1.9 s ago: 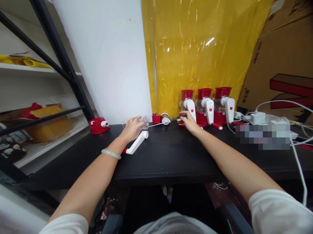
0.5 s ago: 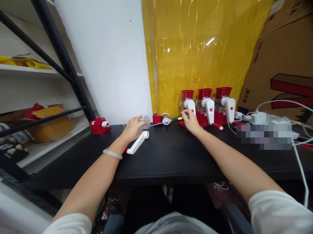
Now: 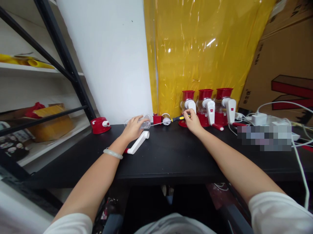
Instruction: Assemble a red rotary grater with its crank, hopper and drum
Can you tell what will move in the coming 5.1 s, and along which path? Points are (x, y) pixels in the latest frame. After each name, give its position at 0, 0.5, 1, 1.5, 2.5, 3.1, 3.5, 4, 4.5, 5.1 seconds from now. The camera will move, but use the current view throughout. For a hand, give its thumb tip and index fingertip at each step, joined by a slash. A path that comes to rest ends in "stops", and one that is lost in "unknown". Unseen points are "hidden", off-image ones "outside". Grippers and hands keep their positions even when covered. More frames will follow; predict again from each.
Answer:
yellow and black screwdriver: (172, 120) (173, 119) (174, 121) (174, 121) (175, 117) (176, 117) (177, 117) stops
left hand: (142, 129)/(148, 120) (139, 127)/(147, 116) (141, 127)/(149, 117) (142, 124)/(137, 113) (144, 120)/(140, 113) (148, 122)/(147, 123) (146, 124)/(147, 124) (150, 125)/(149, 126) stops
right hand: (184, 112)/(184, 113) (186, 111)/(187, 112) (186, 112)/(187, 113) (187, 111)/(187, 112) (191, 108)/(191, 111) (192, 107)/(192, 110) (192, 108)/(192, 110) stops

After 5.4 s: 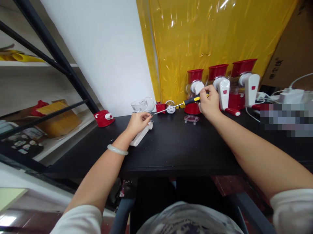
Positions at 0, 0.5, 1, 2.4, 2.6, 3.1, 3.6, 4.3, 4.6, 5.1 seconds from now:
yellow and black screwdriver: (182, 104) (182, 103) (181, 105) (181, 105) (181, 105) (183, 104) (190, 97) (195, 93) (194, 93) (192, 95)
small clear plastic plate: (192, 119) (192, 119) (192, 119) (192, 119) (192, 119) (192, 119) (190, 121) (187, 124) (143, 101) (139, 102)
left hand: (152, 117)/(152, 118) (153, 117)/(152, 118) (153, 119)/(152, 120) (153, 119)/(152, 120) (153, 120)/(153, 120) (155, 120)/(152, 111) (199, 128)/(197, 120) (182, 124)/(188, 123) (139, 103)/(142, 101) (133, 102)/(135, 101)
right hand: (201, 89)/(202, 94) (201, 89)/(202, 94) (200, 91)/(201, 94) (200, 91)/(200, 94) (199, 91)/(200, 94) (202, 88)/(203, 92) (211, 85)/(212, 88) (219, 83)/(219, 86) (219, 83)/(219, 87) (216, 85)/(216, 87)

